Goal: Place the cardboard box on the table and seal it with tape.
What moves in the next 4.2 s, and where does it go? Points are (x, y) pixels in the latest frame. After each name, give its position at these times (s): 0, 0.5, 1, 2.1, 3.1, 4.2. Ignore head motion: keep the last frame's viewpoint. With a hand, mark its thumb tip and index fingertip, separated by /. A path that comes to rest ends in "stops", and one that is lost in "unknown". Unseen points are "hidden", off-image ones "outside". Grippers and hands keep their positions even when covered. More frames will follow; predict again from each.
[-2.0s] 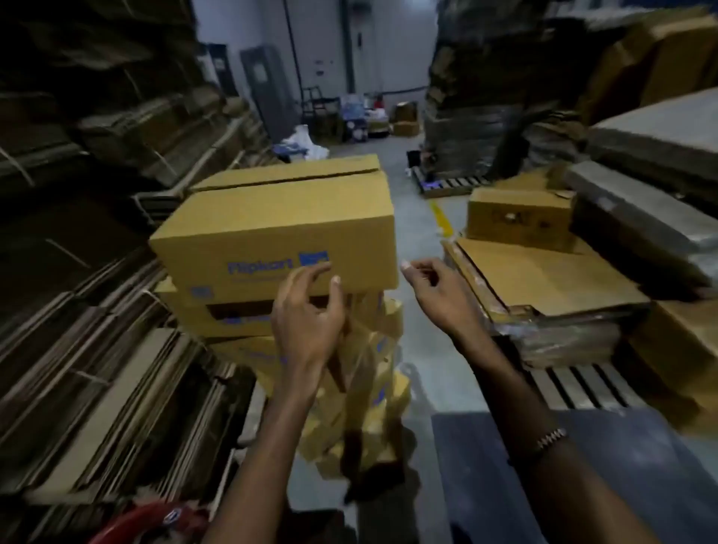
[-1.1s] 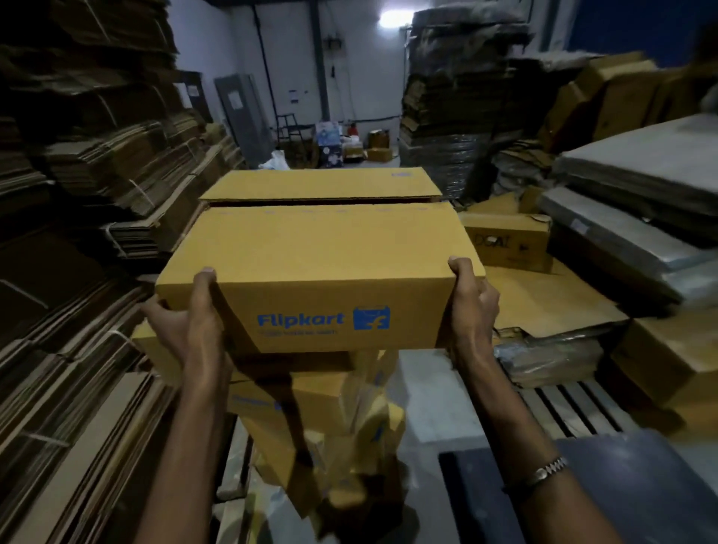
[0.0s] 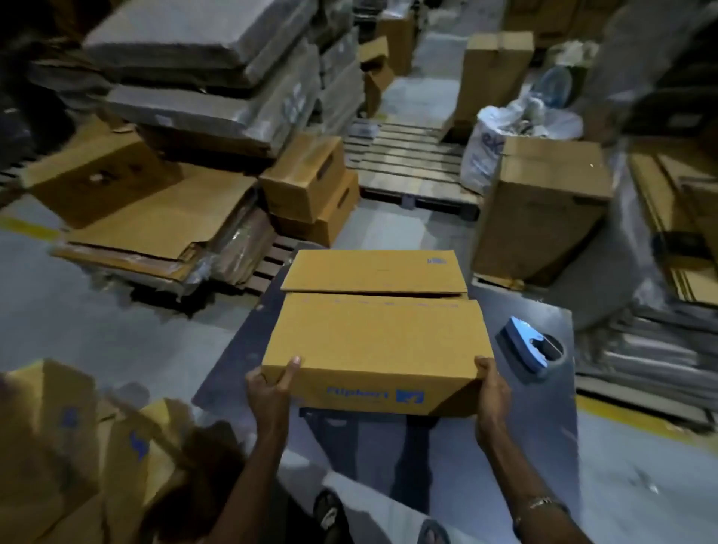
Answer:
blue tape dispenser: (532, 344) (532, 344) (532, 344) (453, 299) (308, 293) (328, 286)
left hand: (296, 359)/(281, 384) (349, 364)/(335, 331) (422, 331)/(410, 304) (405, 279)/(410, 272) (292, 290)/(295, 288) (289, 287)/(289, 288)
right hand: (480, 361)/(471, 366) (470, 400)/(462, 418) (515, 371)/(514, 378) (463, 319)/(463, 303) (315, 297)/(319, 297) (320, 281)/(343, 293)

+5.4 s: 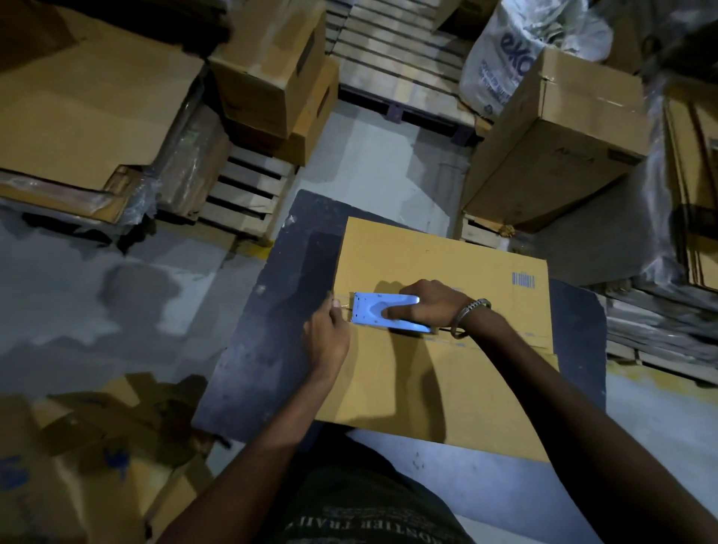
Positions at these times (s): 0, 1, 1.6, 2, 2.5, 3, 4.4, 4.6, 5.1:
blue tape dispenser: (393, 313) (447, 327) (449, 331) (519, 352) (538, 355) (523, 354) (576, 373) (579, 376) (629, 395)
left hand: (333, 301)/(336, 301) (341, 292)/(330, 307) (349, 282)/(329, 297) (367, 277)/(343, 276) (368, 280)/(338, 264) (484, 358)/(464, 316) (560, 391)/(514, 338) stops
right hand: (381, 310)/(409, 318) (433, 321)/(466, 327) (443, 324)/(459, 318) (510, 342)/(539, 348) (527, 345)/(563, 358) (520, 344)/(536, 341) (569, 369)/(591, 377) (572, 372)/(600, 381) (627, 391)/(641, 400)

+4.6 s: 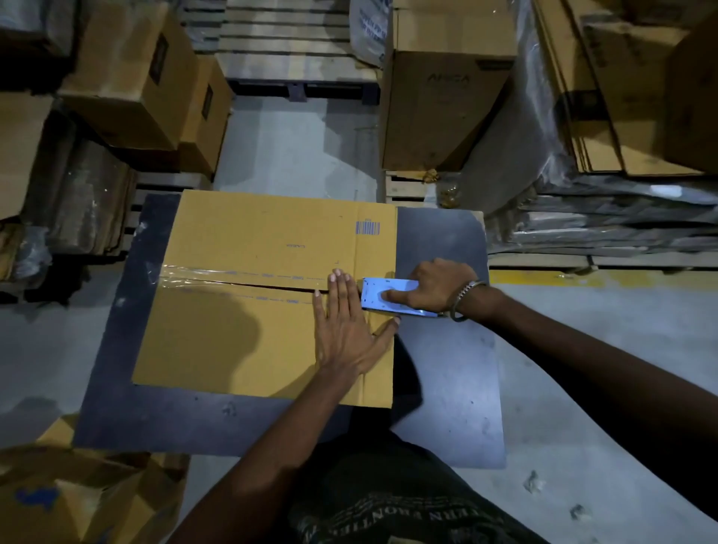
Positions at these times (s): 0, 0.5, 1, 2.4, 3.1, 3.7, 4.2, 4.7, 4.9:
blue tape dispenser: (398, 296) (452, 301) (459, 309) (454, 337) (453, 346) stops
left hand: (392, 316)/(344, 279) (394, 317)/(345, 278) (397, 319)/(348, 279) (384, 335)/(368, 292) (374, 340)/(374, 296) (225, 283)/(184, 273) (201, 268)/(162, 266) (179, 270)/(135, 256) (186, 270)/(168, 260)
right hand: (383, 295)/(427, 295) (437, 298)/(474, 303) (445, 305)/(478, 311) (441, 339)/(454, 341) (407, 277)/(409, 276) (368, 285)/(403, 282) (351, 289)/(393, 271) (358, 275)/(393, 255) (355, 278)/(391, 261)

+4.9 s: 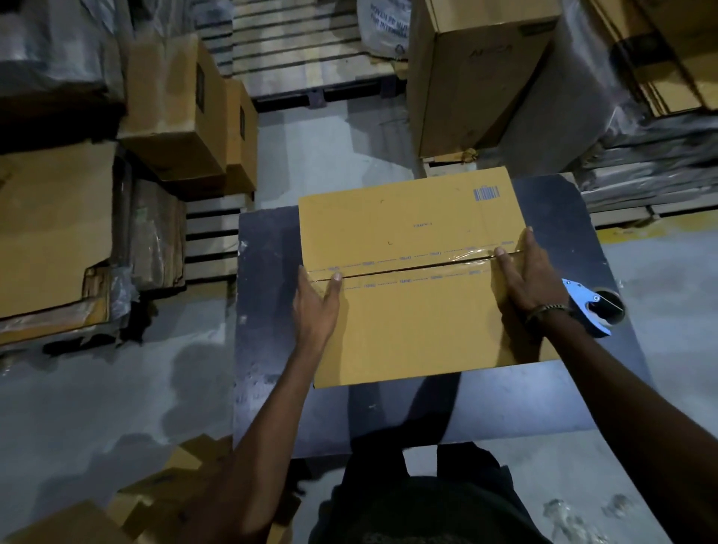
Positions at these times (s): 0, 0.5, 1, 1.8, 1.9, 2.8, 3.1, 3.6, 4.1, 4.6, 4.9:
yellow-brown Flipkart cardboard box: (421, 276) (420, 277) (423, 276) (412, 277) (409, 277) (442, 318) stops
blue tape dispenser: (590, 307) (590, 307) (590, 307) (583, 302) (580, 303) (571, 252) (516, 275) (344, 331) (303, 303) stops
left hand: (336, 271)/(302, 267) (335, 269)/(319, 288) (334, 275)/(318, 313) (529, 214)/(502, 192) (535, 200)/(491, 171) (519, 203)/(532, 225) (468, 247)/(467, 249) (300, 272)/(305, 267) (290, 249)/(295, 246) (294, 244)/(286, 254) (301, 257)/(298, 255)
right hand: (500, 251)/(527, 229) (497, 254)/(529, 228) (495, 257)/(531, 228) (566, 318)/(588, 317) (570, 327)/(586, 322) (585, 268)/(579, 258) (524, 286)/(523, 283) (340, 332)/(348, 345) (295, 293)/(300, 306) (287, 288)/(301, 302) (297, 285)/(315, 298)

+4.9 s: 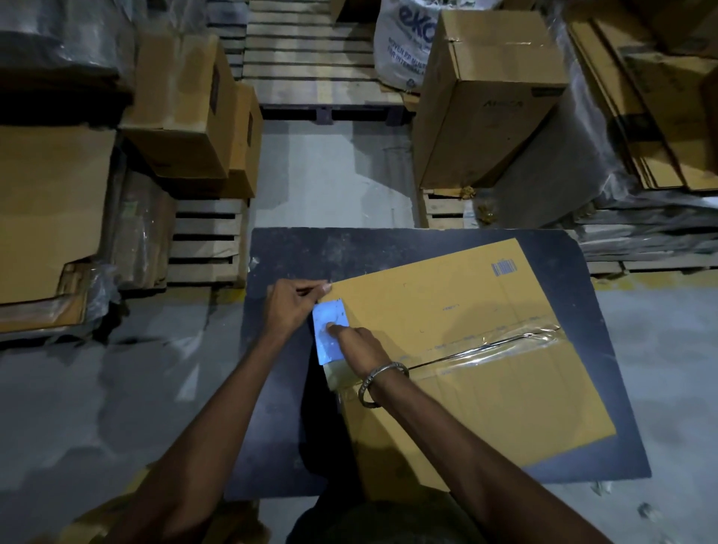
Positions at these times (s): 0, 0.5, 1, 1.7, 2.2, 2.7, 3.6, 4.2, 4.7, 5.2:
yellow-brown Flipkart cardboard box: (460, 363) (460, 363) (460, 363) (460, 363) (460, 363) (460, 363) (461, 365) (475, 355) stops
blue tape dispenser: (332, 337) (349, 415) (363, 457) (376, 482) (384, 514) (391, 510) outside outside outside (413, 542)
left hand: (328, 288)/(324, 285) (326, 280)/(323, 282) (338, 293)/(329, 275) (353, 339)/(303, 323) (362, 381)/(319, 371) (360, 388)/(348, 378) (381, 417)/(347, 396) (385, 392)/(362, 376) stops
right hand: (330, 320)/(340, 332) (346, 397)/(356, 420) (353, 438)/(365, 459) (359, 460)/(374, 475) (373, 483)/(398, 522) (378, 482)/(407, 513) outside outside (403, 542)/outside (417, 537)/outside

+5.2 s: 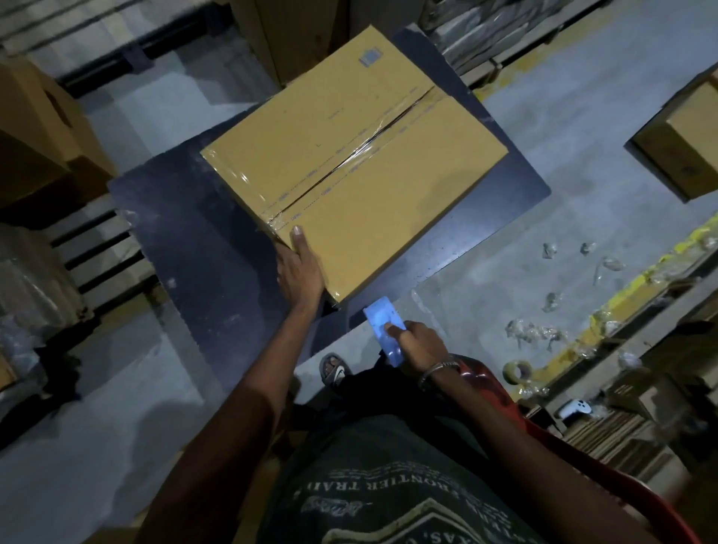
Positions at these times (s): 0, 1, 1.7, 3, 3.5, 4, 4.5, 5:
yellow-brown Flipkart cardboard box: (353, 159) (378, 143) (360, 159) (369, 154) (374, 150) (374, 146) (369, 149) (340, 161)
blue tape dispenser: (387, 331) (514, 171) (517, 178) stops
left hand: (296, 228)/(277, 237) (334, 232)/(285, 248) (317, 275)/(335, 275) (239, 206)/(250, 233) (220, 168)/(242, 197) (205, 133)/(217, 154) (231, 157)/(222, 174) (192, 150)/(167, 164)
right hand: (387, 324)/(393, 342) (518, 190)/(518, 189) (411, 185)/(411, 165) (369, 207)/(370, 187) (333, 179)/(327, 146) (330, 174)/(325, 147) (391, 102)/(409, 82) (377, 134)/(416, 113)

